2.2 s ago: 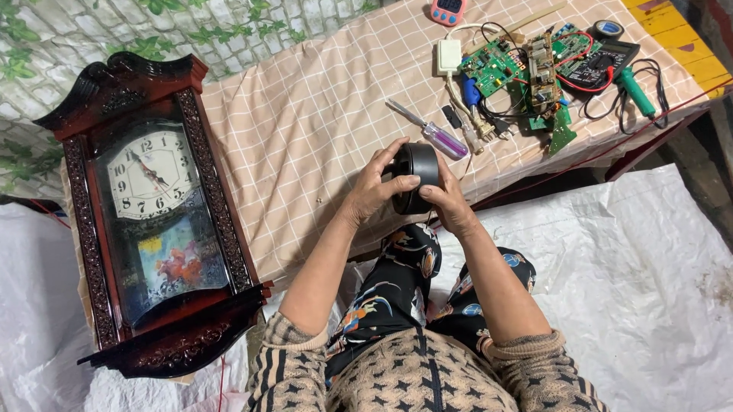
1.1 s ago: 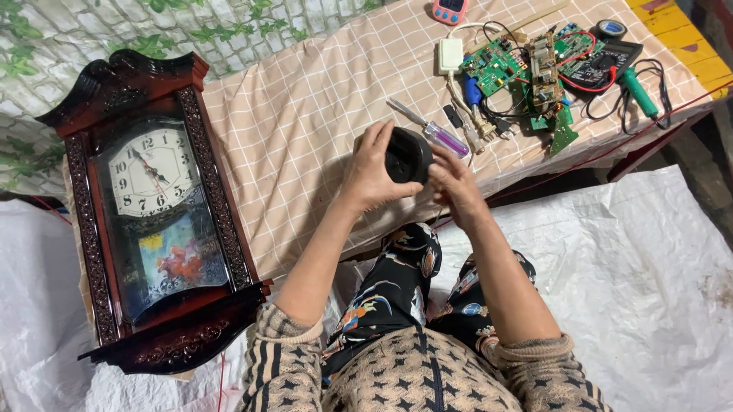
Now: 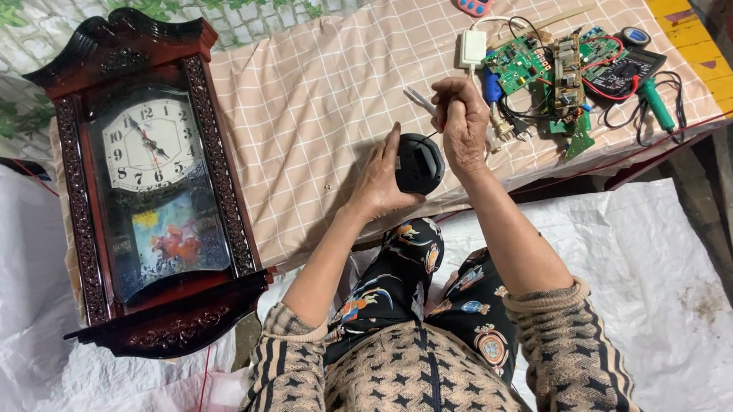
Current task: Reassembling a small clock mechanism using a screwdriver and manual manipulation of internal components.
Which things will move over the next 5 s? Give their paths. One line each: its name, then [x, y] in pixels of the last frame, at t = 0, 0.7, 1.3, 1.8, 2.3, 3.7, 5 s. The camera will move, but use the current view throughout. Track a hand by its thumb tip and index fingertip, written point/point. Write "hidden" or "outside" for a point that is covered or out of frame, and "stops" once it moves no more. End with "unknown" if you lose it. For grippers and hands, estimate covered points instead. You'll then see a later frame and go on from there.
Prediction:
small round black clock: [417, 164] [409, 162] [414, 154] [414, 150] [393, 148] [403, 160] [403, 166]
left hand: [420, 200]/[397, 123] [438, 195]/[390, 130] [422, 190]/[401, 117] [430, 175]/[415, 119] [432, 133]/[443, 135] [437, 139]/[442, 145] [433, 146]/[424, 156]
right hand: [452, 104]/[435, 87] [440, 111]/[451, 124] [433, 124]/[431, 120] [446, 128]/[464, 135] [442, 128]/[465, 135] [455, 133]/[468, 138] [424, 121]/[418, 113]

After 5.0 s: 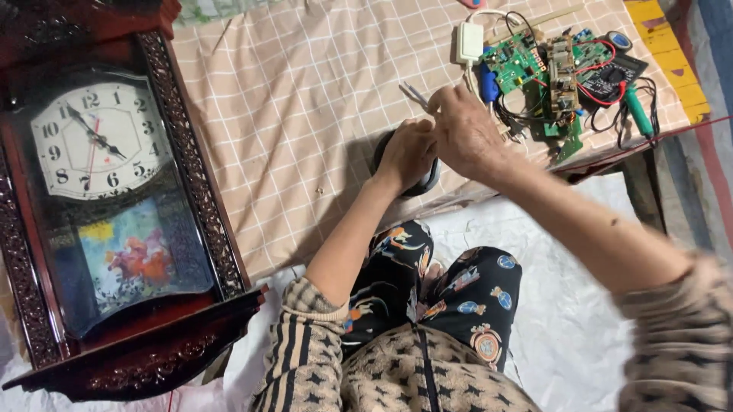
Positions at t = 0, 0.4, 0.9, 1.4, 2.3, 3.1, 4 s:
left hand: [442, 143]/[431, 153] [442, 142]/[431, 157] [440, 146]/[437, 150] [425, 196]/[409, 131] [425, 149]/[424, 157] [431, 150]/[424, 158] [429, 148]/[426, 152]
right hand: [438, 117]/[433, 108] [445, 93]/[433, 89] [460, 86]/[440, 87] [447, 90]/[432, 93] [421, 104]/[403, 108] [433, 104]/[418, 103] [448, 117]/[431, 113]

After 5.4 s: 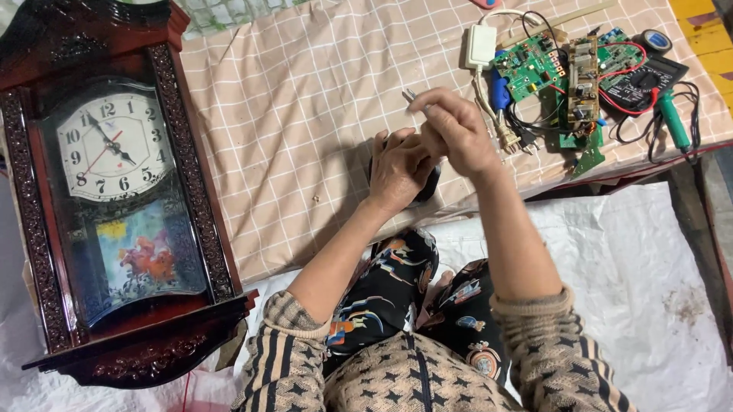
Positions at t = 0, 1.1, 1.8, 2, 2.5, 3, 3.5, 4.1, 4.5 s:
red and yellow screwdriver: hidden hidden [448, 150] [447, 149] [445, 148] hidden hidden [456, 118] [455, 115]
left hand: [438, 159]/[433, 164] [440, 154]/[435, 157] [442, 158]/[439, 156] [444, 157]/[438, 160] [443, 154]/[440, 156] [445, 150]/[442, 157] [445, 154]/[442, 154] [451, 143]/[442, 147] [452, 143]/[444, 148]
right hand: [434, 108]/[414, 104] [445, 114]/[432, 96] [455, 112]/[452, 105] [454, 108]/[440, 93] [450, 112]/[449, 97] [431, 115]/[411, 111] [440, 109]/[426, 107] [362, 271]/[334, 266] [331, 349]/[300, 343]

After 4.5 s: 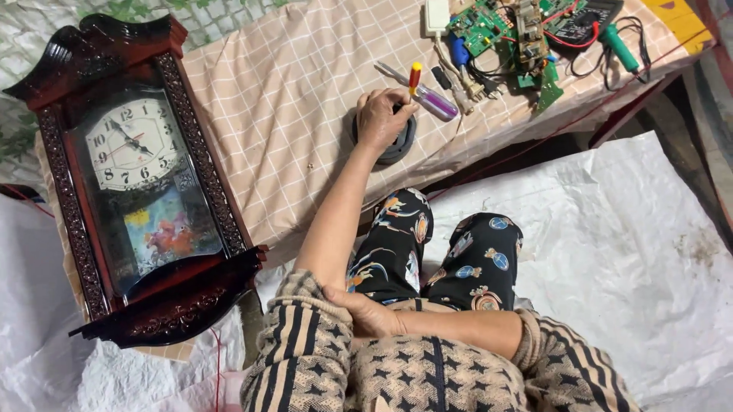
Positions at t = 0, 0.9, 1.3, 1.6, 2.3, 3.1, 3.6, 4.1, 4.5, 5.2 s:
red and yellow screwdriver: [413, 80] [403, 106] [401, 105] hidden hidden [418, 90] [420, 84] hidden hidden [408, 90]
left hand: [415, 105]/[409, 111] [411, 109]/[407, 111] [410, 108]/[408, 107] [414, 102]/[412, 99] [410, 103]/[410, 95] [422, 100]/[421, 99] [417, 102]/[414, 95] [418, 106]/[418, 94] [417, 104]/[415, 100] [414, 105]/[412, 102]
right hand: [328, 291]/[302, 300] [397, 84]/[394, 78] [407, 85]/[419, 87] [413, 87]/[411, 90] [409, 77]/[416, 86] [419, 86]/[412, 91] [409, 86]/[427, 78] [413, 79]/[422, 89] [410, 82]/[415, 88] [414, 83]/[413, 89]

